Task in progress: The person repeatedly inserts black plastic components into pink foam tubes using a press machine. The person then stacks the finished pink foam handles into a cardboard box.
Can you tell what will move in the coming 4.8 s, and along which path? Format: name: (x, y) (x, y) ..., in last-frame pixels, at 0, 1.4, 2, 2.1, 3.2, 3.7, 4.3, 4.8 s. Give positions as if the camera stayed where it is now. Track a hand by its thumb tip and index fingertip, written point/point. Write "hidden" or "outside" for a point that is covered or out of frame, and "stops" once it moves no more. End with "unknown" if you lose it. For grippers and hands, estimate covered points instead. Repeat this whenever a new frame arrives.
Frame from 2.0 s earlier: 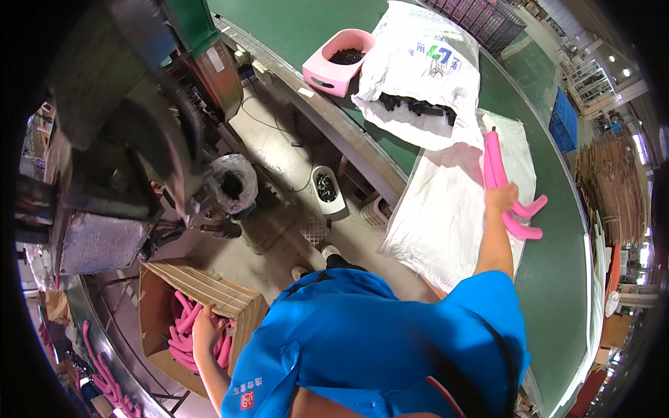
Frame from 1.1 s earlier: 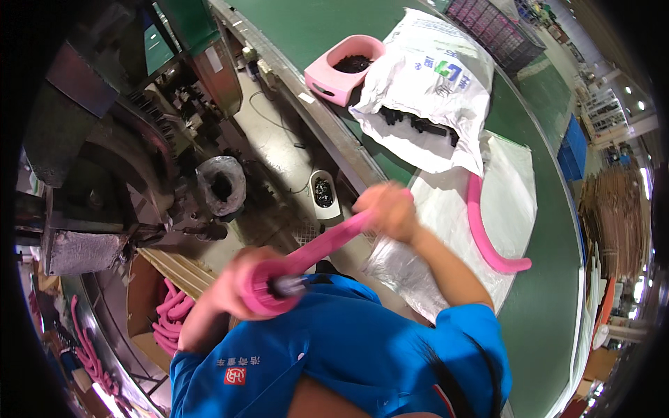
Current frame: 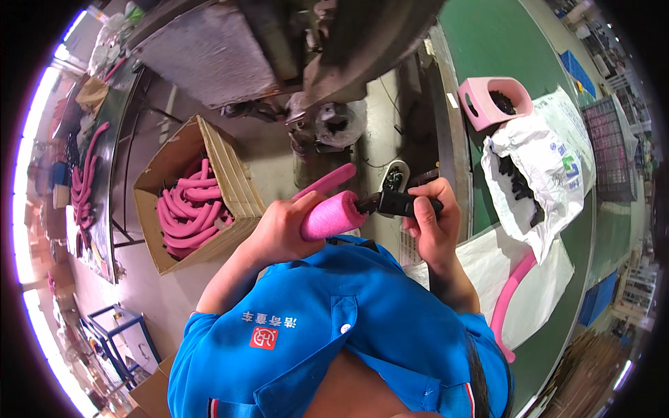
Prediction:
pink foam-covered curved tube: (319, 214) (245, 167) (259, 161) (258, 161) (235, 197) (293, 251) (307, 237) (387, 208)
black plastic connector: (406, 205) (320, 128) (343, 123) (342, 124) (296, 166) (337, 266) (338, 221) hidden
left hand: (320, 238)/(325, 205) (268, 169)/(271, 159) (275, 164)/(277, 155) (276, 164)/(278, 155) (245, 207)/(249, 191) (292, 266)/(296, 249) (308, 250)/(305, 236) (298, 210)/(297, 211)
right hand: (417, 199)/(414, 194) (333, 109)/(333, 119) (337, 107)/(338, 112) (338, 107)/(338, 111) (319, 114)/(317, 128) (341, 227)/(309, 251) (398, 219)/(371, 203) (352, 235)/(357, 224)

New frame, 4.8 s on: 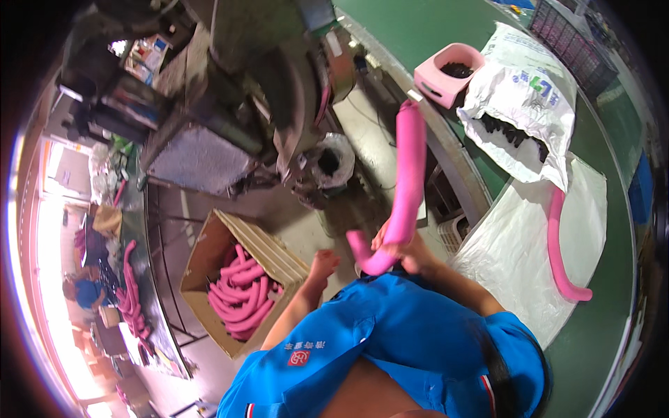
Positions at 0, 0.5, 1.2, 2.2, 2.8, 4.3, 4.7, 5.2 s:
pink foam-covered curved tube: (402, 214) (415, 231) (393, 231) (362, 238) (377, 248) (341, 280) (348, 290) (334, 283)
black plastic connector: hidden hidden hidden hidden hidden hidden (329, 232) (329, 247)
black plastic connector: hidden hidden hidden hidden hidden (386, 221) (381, 240) (361, 247)
left hand: (334, 252)/(335, 253) (438, 241)/(417, 157) (415, 249)/(388, 208) (378, 258)/(368, 239) (390, 270)/(377, 236) (351, 295)/(343, 273) (350, 304)/(350, 284) (338, 299)/(339, 276)
right hand: (382, 250)/(383, 239) (381, 290)/(380, 272) (420, 254)/(430, 188) (493, 145)/(497, 142) (499, 143)/(504, 141) (384, 232)/(365, 221) (382, 259)/(365, 250) (333, 230)/(356, 242)

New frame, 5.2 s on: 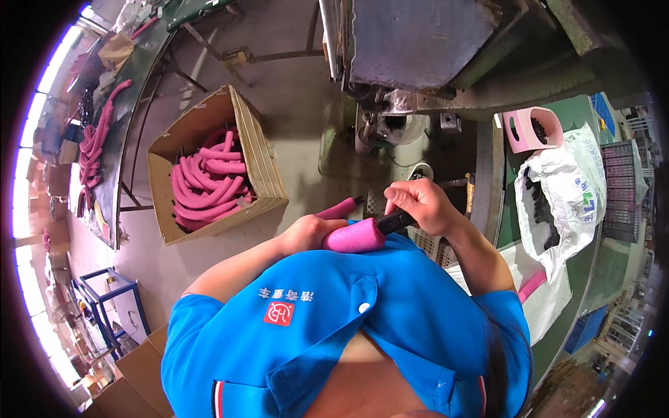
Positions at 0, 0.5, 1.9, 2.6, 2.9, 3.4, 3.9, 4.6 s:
pink foam-covered curved tube: (343, 238) (331, 132) (341, 134) (319, 147) (285, 173) (315, 211) (327, 246) (178, 208)
black plastic connector: (396, 222) (387, 121) (402, 125) (379, 136) (336, 150) (376, 219) (370, 258) (241, 164)
left hand: (339, 257)/(350, 233) (324, 145)/(325, 121) (332, 146)/(336, 131) (312, 166)/(312, 149) (282, 189)/(283, 174) (307, 223)/(315, 201) (323, 251)/(327, 240) (214, 190)/(204, 177)
right hand: (387, 192)/(396, 214) (393, 107)/(394, 93) (396, 99)/(401, 96) (392, 120)/(387, 119) (385, 126)/(386, 116) (390, 172)/(356, 171) (379, 221)/(357, 242) (399, 211)/(393, 211)

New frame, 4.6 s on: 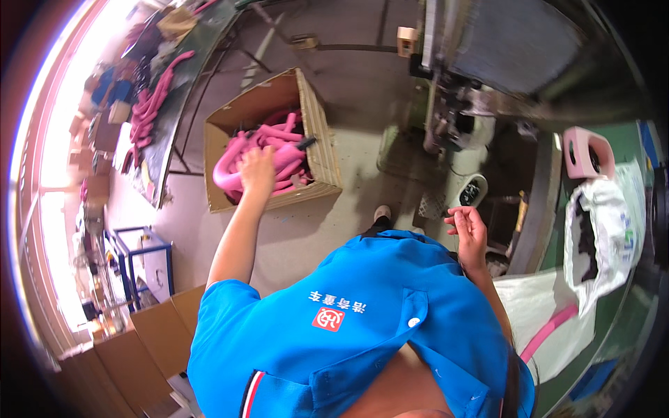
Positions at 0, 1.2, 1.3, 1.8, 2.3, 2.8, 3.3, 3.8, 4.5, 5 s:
pink foam-covered curved tube: (544, 332) (569, 299) (591, 304) (489, 253) (543, 267) (562, 276) (543, 260) (479, 251) (422, 117) (396, 122)
black plastic connector: hidden hidden hidden hidden (559, 237) (562, 231) (519, 252) (480, 248) (460, 120) (455, 121)
left hand: (275, 163)/(267, 149) (512, 264)/(530, 232) (500, 284)/(534, 249) (415, 257)/(431, 216) (457, 264)/(467, 235) (464, 264)/(476, 241) (445, 247)/(461, 221) (420, 250)/(431, 231) (404, 135)/(411, 111) (398, 136)/(403, 120)
right hand: (459, 214)/(452, 213) (456, 273)/(479, 252) (483, 277)/(497, 253) (585, 226)/(593, 230) (555, 242)/(565, 235) (561, 239)/(566, 224) (519, 258)/(513, 229) (491, 223)/(481, 237) (474, 103)/(478, 97) (469, 105)/(466, 116)

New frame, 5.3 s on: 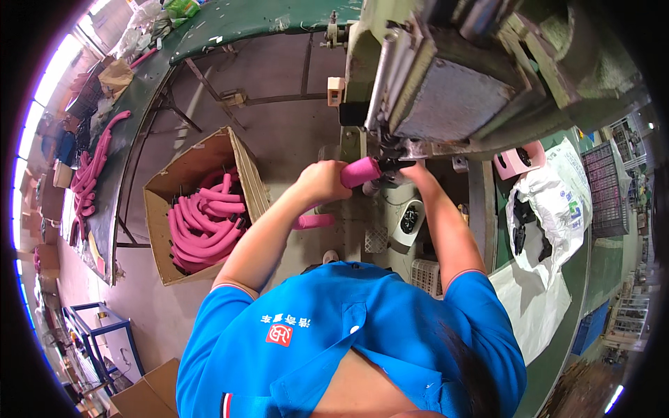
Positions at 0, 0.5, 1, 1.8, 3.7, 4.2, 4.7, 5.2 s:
pink foam-covered curved tube: (347, 178) (347, 175) (347, 174) (335, 220) (365, 278) (364, 263) (446, 243) (446, 259)
black plastic connector: (398, 164) (400, 165) (399, 164) (388, 205) (409, 280) (305, 201) (362, 203) (420, 206)
left hand: (346, 193)/(345, 176) (343, 189)/(343, 174) (343, 191)/(342, 175) (334, 237)/(338, 216) (370, 292)/(375, 274) (331, 238)/(320, 215) (388, 236)/(387, 214) (469, 276)/(471, 235)
right hand: (395, 149)/(394, 141) (391, 135)/(393, 131) (389, 130)/(392, 126) (404, 145)/(398, 150) (413, 296)/(395, 283) (446, 223)/(439, 216) (413, 274)/(417, 260) (397, 296)/(402, 266)

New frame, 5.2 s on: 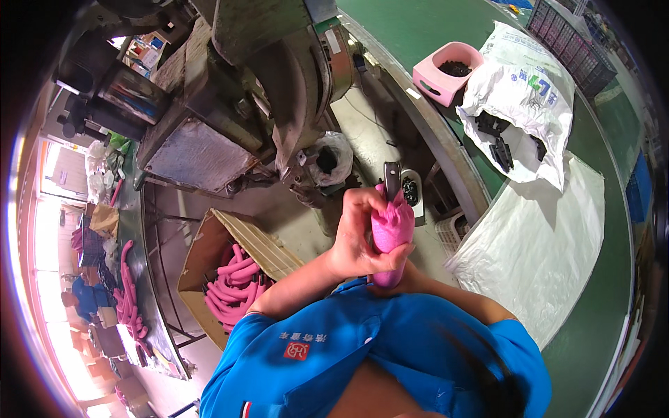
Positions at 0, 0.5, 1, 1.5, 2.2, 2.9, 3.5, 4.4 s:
pink foam-covered curved tube: (391, 238) (366, 242) (374, 242) (351, 244) (347, 255) (344, 284) (274, 228) (285, 221)
black plastic connector: (326, 208) (378, 180) (379, 174) hidden hidden hidden hidden hidden
black plastic connector: hidden hidden hidden (497, 151) (401, 205) (368, 253) (311, 182) (324, 172)
left hand: (407, 250)/(382, 209) (386, 255)/(359, 224) (393, 263)/(365, 197) (362, 261)/(355, 234) (352, 275)/(347, 253) (346, 298)/(340, 275) (278, 237)/(269, 221) (286, 237)/(286, 222)
right hand: (371, 292)/(366, 261) (391, 245)/(401, 196) (355, 251)/(369, 235) (501, 151)/(511, 147) (394, 222)/(375, 193) (376, 270)/(357, 249) (310, 155)/(316, 150) (310, 149)/(313, 146)

